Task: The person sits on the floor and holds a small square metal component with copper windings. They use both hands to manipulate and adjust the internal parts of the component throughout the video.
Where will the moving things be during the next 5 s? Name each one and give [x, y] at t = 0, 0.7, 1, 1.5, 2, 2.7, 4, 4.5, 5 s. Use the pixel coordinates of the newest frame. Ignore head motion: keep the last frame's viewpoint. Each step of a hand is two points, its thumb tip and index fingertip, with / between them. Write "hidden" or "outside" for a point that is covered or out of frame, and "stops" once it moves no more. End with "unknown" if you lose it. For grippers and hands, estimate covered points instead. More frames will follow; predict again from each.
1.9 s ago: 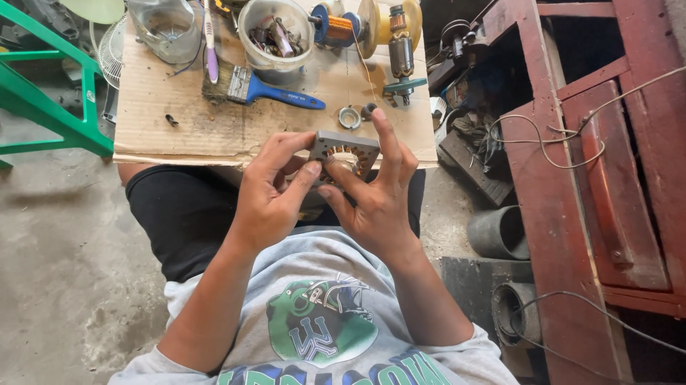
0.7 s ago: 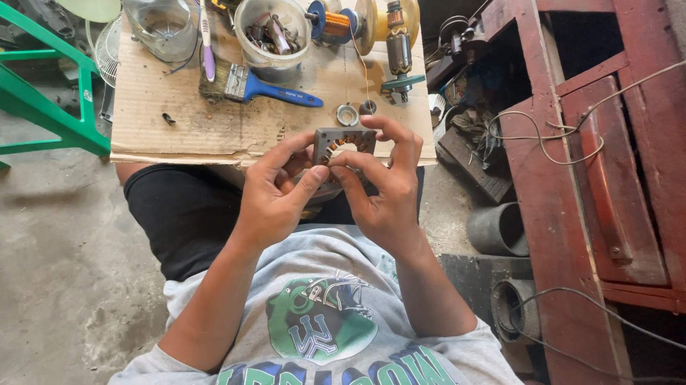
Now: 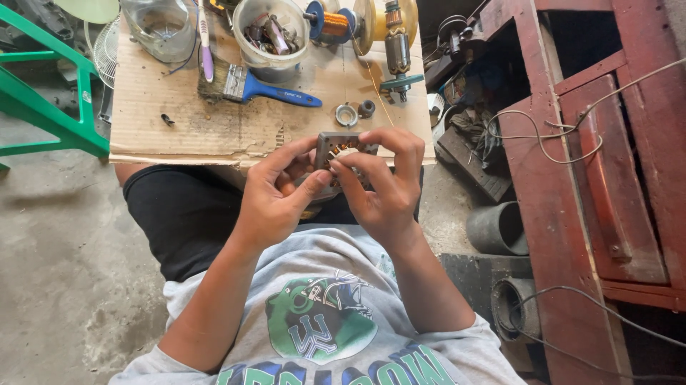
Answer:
square metal stator with copper windings: [345, 159] [342, 165] [337, 166] [330, 157] [331, 158] [333, 155] [333, 156] [323, 148] [330, 152]
left hand: [327, 177]/[322, 137] [328, 181]/[326, 141] [321, 172]/[326, 141] [303, 165]/[310, 137] [301, 165]/[310, 136] [297, 160]/[308, 132] [304, 160]/[310, 132] [297, 157]/[300, 127] [302, 159]/[306, 130]
right hand: [332, 161]/[340, 161] [334, 158]/[342, 160] [331, 161]/[338, 163] [329, 175]/[323, 166] [318, 178]/[316, 159] [318, 175]/[315, 158] [323, 174]/[329, 164] [320, 167]/[321, 164] [321, 162]/[317, 160]

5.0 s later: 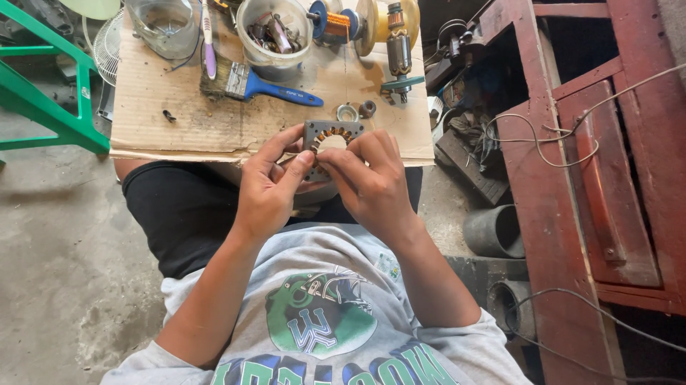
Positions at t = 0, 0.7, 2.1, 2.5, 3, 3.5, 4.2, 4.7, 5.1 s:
square metal stator with copper windings: [332, 150] [336, 154] [339, 167] [335, 167] [330, 168] [328, 169] [335, 170] stops
left hand: [304, 157]/[309, 128] [312, 159]/[318, 128] [321, 172]/[330, 143] [322, 172]/[322, 147] [320, 173]/[317, 152] [320, 172]/[315, 153] [323, 180]/[322, 154] [311, 170]/[313, 146] [311, 174]/[313, 150]
right hand: [324, 159]/[320, 158] [336, 151]/[330, 148] [333, 155]/[338, 158] [330, 161]/[336, 161] [327, 163]/[334, 162] [322, 166]/[329, 165] [328, 163]/[334, 164] stops

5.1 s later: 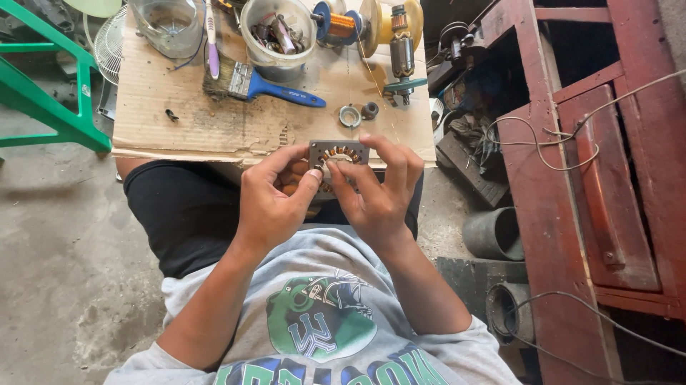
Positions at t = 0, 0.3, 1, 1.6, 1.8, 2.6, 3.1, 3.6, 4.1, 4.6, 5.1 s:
left hand: [315, 175]/[317, 151] [319, 180]/[320, 157] [307, 172]/[313, 156] [302, 166]/[306, 144] [303, 168]/[307, 143] [304, 164]/[313, 139] [303, 159]/[310, 135] [314, 164]/[320, 139] [317, 166]/[324, 144] [322, 173]/[329, 148] [326, 183]/[328, 156]
right hand: [328, 161]/[338, 171] [329, 164]/[340, 168] [327, 182]/[327, 176] [319, 196]/[322, 173] [312, 194]/[317, 162] [309, 197]/[325, 168] [331, 171]/[336, 166] [332, 170]/[332, 175] [338, 159]/[338, 164] stops

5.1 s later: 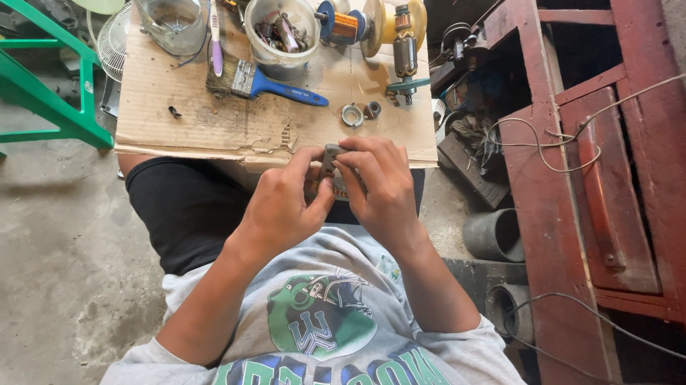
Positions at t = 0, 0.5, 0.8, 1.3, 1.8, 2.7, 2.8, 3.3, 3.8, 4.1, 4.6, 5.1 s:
square metal stator with copper windings: [338, 173] [327, 175] [326, 178] [326, 180] [327, 181] [340, 182] [340, 182] [342, 177] [344, 172] [346, 172] [355, 172] [355, 171]
left hand: [329, 182]/[331, 154] [328, 183]/[323, 166] [325, 187]/[318, 169] [325, 192]/[323, 171] [325, 192]/[324, 168] [326, 200]/[333, 172] [327, 195]/[332, 170] [326, 185]/[333, 157] [322, 182]/[328, 151] [323, 182]/[329, 152] [329, 185]/[341, 153] [328, 182]/[338, 151]
right hand: [337, 160]/[338, 161] [330, 170]/[331, 169] [329, 175]/[327, 174] [331, 176]/[329, 176] [335, 177]/[331, 176] [342, 172]/[338, 170] [343, 171]/[338, 168] [339, 172]/[340, 169] [335, 169]/[348, 179] [334, 166]/[346, 177] [341, 163]/[351, 174] [341, 165]/[351, 172]

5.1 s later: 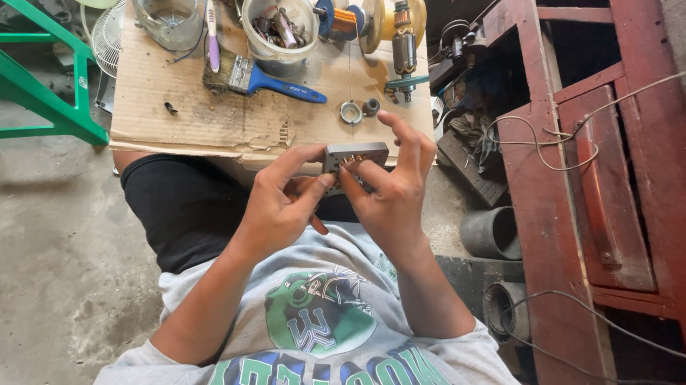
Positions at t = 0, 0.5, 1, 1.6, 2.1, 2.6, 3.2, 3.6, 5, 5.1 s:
square metal stator with copper windings: [355, 169] [347, 162] [349, 165] [348, 164] [353, 167] [349, 163] [340, 155] [341, 153] [344, 159] [350, 161]
left hand: [327, 181]/[337, 149] [324, 177]/[327, 142] [324, 176]/[328, 143] [322, 175]/[327, 142] [323, 177]/[330, 144] [326, 173]/[330, 140] [317, 165]/[320, 135] [321, 169]/[320, 137] [322, 168]/[322, 139] [325, 171]/[328, 141]
right hand: [340, 163]/[350, 170] [339, 171]/[338, 169] [343, 172]/[341, 173] [342, 161]/[350, 166] [340, 158]/[363, 176] [344, 161]/[363, 185] [350, 174]/[352, 183] [343, 175]/[351, 150] [342, 171]/[335, 168] [345, 169]/[336, 169]

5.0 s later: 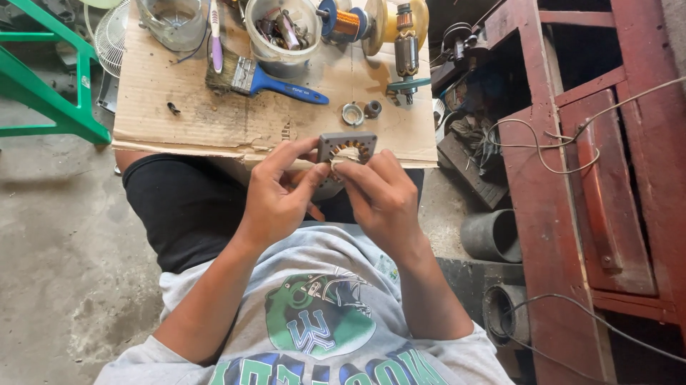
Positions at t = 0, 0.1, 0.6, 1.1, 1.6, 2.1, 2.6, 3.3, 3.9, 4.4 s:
left hand: [324, 169]/[325, 140] [327, 172]/[330, 142] [326, 178]/[330, 148] [328, 181]/[332, 150] [335, 183]/[338, 149] [320, 167]/[324, 138] [313, 163]/[317, 134] [314, 164]/[327, 135] stops
right hand: [344, 172]/[337, 170] [347, 171]/[338, 170] [345, 166]/[342, 164] [342, 162]/[345, 160] [340, 165]/[344, 163] [339, 173]/[335, 169] [332, 172]/[326, 159] [330, 173]/[334, 163] [332, 173]/[334, 163] [341, 164]/[346, 163]

